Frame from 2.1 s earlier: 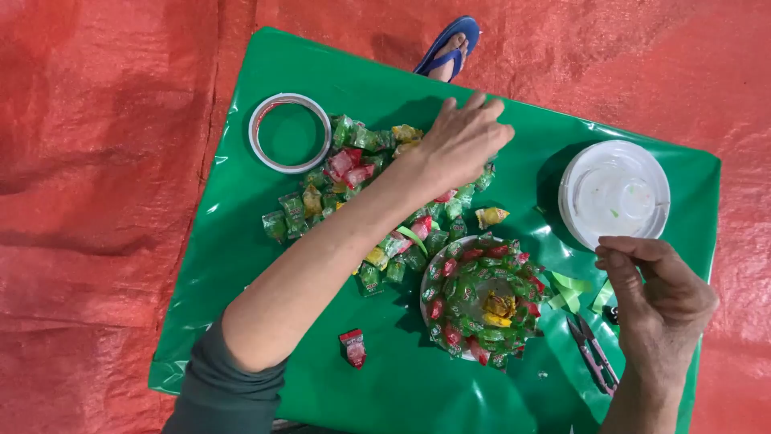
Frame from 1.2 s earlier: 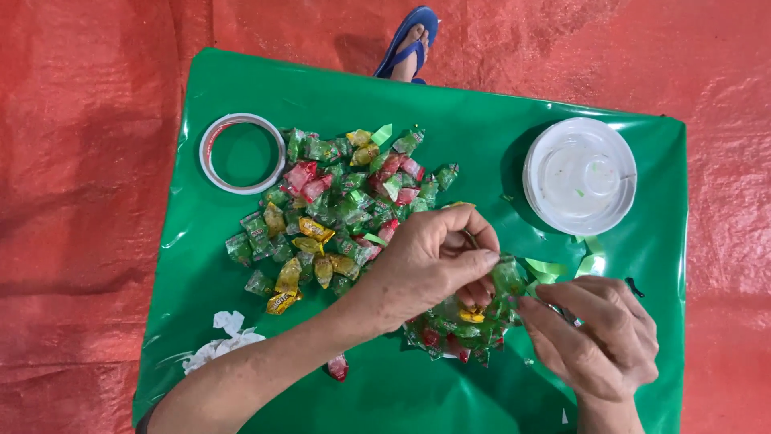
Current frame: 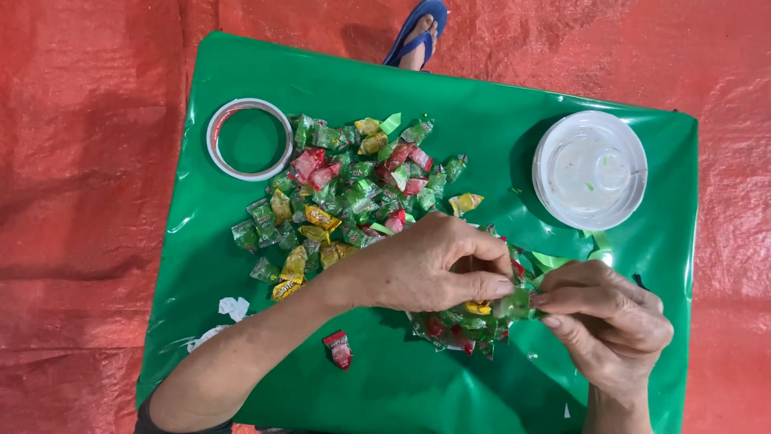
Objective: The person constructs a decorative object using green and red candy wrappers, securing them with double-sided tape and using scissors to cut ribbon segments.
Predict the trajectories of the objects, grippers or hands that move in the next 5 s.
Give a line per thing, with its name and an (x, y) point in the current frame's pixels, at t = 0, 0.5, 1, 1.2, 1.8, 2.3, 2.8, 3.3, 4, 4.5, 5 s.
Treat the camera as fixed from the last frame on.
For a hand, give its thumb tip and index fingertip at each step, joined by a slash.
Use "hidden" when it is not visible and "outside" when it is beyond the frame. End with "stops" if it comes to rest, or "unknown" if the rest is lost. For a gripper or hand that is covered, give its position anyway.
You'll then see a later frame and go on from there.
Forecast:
green wrapped candy: (517, 301) (493, 280) (475, 275) (473, 274) (502, 258) (503, 259) (502, 260) (482, 268) stops
left hand: (511, 291)/(497, 299) (473, 271)/(461, 254) (464, 265)/(471, 244) (464, 269)/(480, 244) (464, 283)/(483, 272) (461, 272)/(477, 277) (462, 270)/(475, 277) (432, 206)/(450, 187) (356, 178)/(372, 176) (375, 167)/(368, 178) (468, 220)/(460, 229)
right hand: (541, 316)/(544, 303) (520, 291)/(511, 285) (493, 286)/(480, 282) (488, 285)/(475, 281) (515, 257)/(515, 255) (517, 256)/(518, 254) (513, 258)/(513, 256) (533, 248)/(535, 247) (540, 243)/(542, 241) (539, 244)/(540, 242) (536, 265)/(544, 254)

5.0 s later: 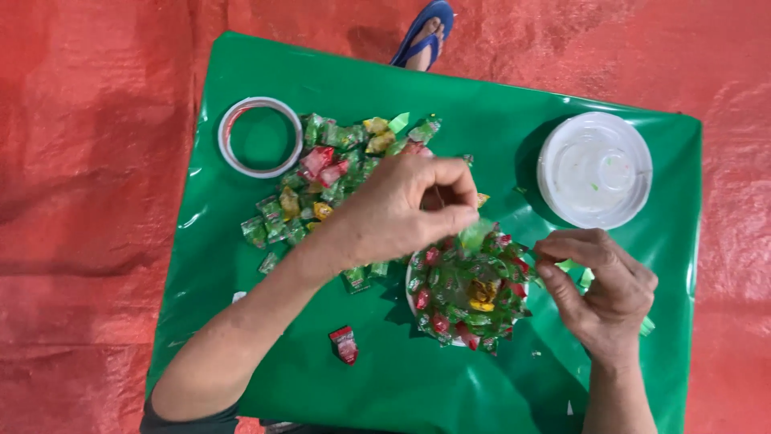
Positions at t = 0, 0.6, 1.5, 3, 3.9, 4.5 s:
green wrapped candy: (476, 235) (533, 292) (510, 272) (493, 270) (485, 270) (478, 270)
left hand: (471, 215)/(463, 223) (531, 268)/(516, 280) (492, 265)/(487, 253) (495, 254)/(483, 249) (496, 245)/(486, 243) (398, 193)/(414, 183)
right hand: (538, 260)/(545, 250) (534, 305)/(539, 307) (521, 287)/(531, 280) (501, 278)/(507, 267) (494, 282)/(495, 266) (535, 250)/(533, 240)

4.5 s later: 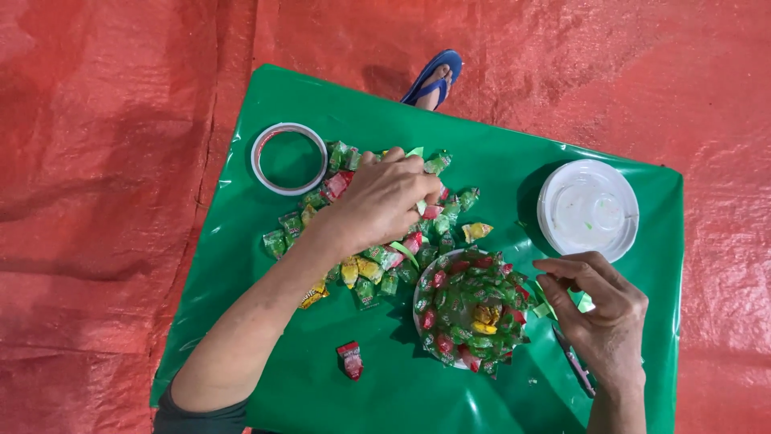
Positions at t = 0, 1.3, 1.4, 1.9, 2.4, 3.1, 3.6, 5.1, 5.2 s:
green wrapped candy: (420, 209) (528, 300) (547, 301) (543, 305) (520, 295) (500, 296) (494, 295) (487, 293) (487, 293)
left hand: (412, 217)/(428, 209) (525, 287)/(532, 293) (546, 292)/(532, 313) (540, 318)/(536, 308) (505, 283)/(515, 278) (506, 276)/(511, 275) (504, 275)/(509, 276) (463, 208)/(470, 204) (463, 207)/(475, 202)
right hand: (538, 277)/(537, 268) (552, 310)/(557, 298) (562, 301)/(564, 295) (560, 312)/(563, 300) (546, 305)/(535, 309) (520, 306)/(509, 310) (510, 308)/(504, 311) (568, 263)/(567, 257) (567, 264)/(566, 256)

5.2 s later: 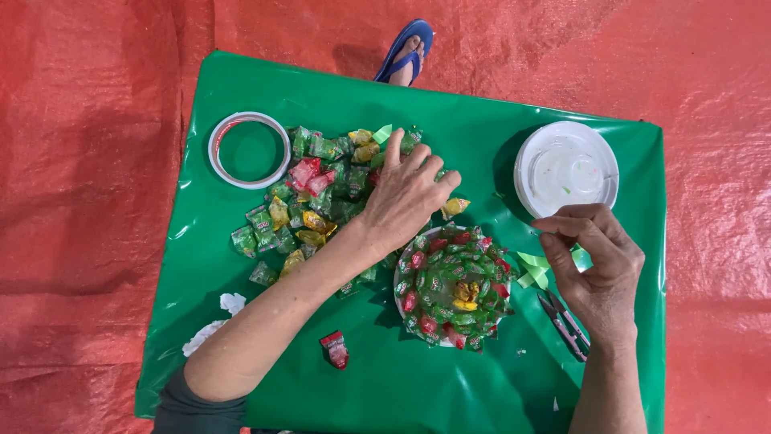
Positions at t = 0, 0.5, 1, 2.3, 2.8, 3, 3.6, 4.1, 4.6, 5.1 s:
green wrapped candy: hidden (475, 185) (521, 262) (512, 267) (486, 290) (512, 280) (515, 285) (492, 291) (448, 295) (444, 291)
left hand: (436, 183)/(448, 177) (471, 188)/(480, 156) (509, 268)/(540, 229) (439, 277)/(447, 277) (442, 290)/(450, 280) (450, 297)/(456, 285) (471, 303)/(467, 287) (470, 295)/(464, 284) (442, 268)/(467, 279) (445, 268)/(474, 275)
right hand: (543, 232)/(541, 224) (540, 232)/(536, 224) (520, 264)/(524, 253) (530, 263)/(532, 248) (506, 281)/(503, 270) (534, 267)/(527, 257) (537, 273)/(530, 259) (515, 280)/(516, 268) (466, 288)/(469, 303) (464, 284)/(467, 298)

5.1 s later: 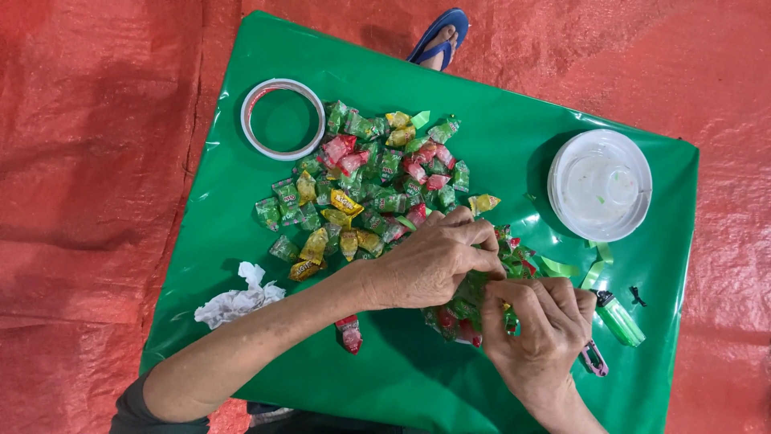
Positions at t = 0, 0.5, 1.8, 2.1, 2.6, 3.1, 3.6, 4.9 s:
left hand: (473, 263)/(502, 274) (463, 253)/(505, 267) (478, 287)/(485, 269) (478, 291)/(488, 269) (484, 310)/(498, 271) (496, 303)/(502, 283) (495, 301)/(501, 281) (387, 320)/(396, 269)
right hand: (494, 282)/(496, 296) (498, 284)/(486, 300) (489, 306)/(499, 287) (488, 307)/(503, 286) (505, 314)/(520, 283) (509, 313)/(514, 292) (500, 313)/(510, 291) (588, 313)/(578, 304)

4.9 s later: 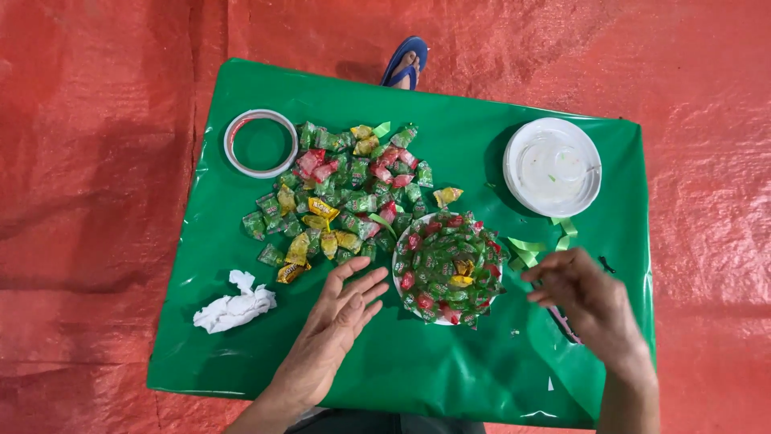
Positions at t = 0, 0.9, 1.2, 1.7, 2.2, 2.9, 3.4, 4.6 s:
light green ribbon strip: (382, 222) (382, 222) (404, 232) (463, 261) (568, 262) (538, 252) (540, 261) hidden
left hand: (359, 295)/(368, 257) (364, 275)/(369, 255) (376, 224)/(374, 213) (437, 256)/(427, 262) (548, 263)/(572, 250) (545, 253)/(506, 251) (541, 250)/(502, 251) (541, 247)/(503, 247)
right hand: (551, 278)/(542, 271) (537, 318)/(536, 303) (545, 319)/(539, 306) (551, 313)/(528, 291) (586, 264)/(586, 255) (530, 259)/(540, 249) (516, 262)/(525, 249) (525, 244)/(520, 245)

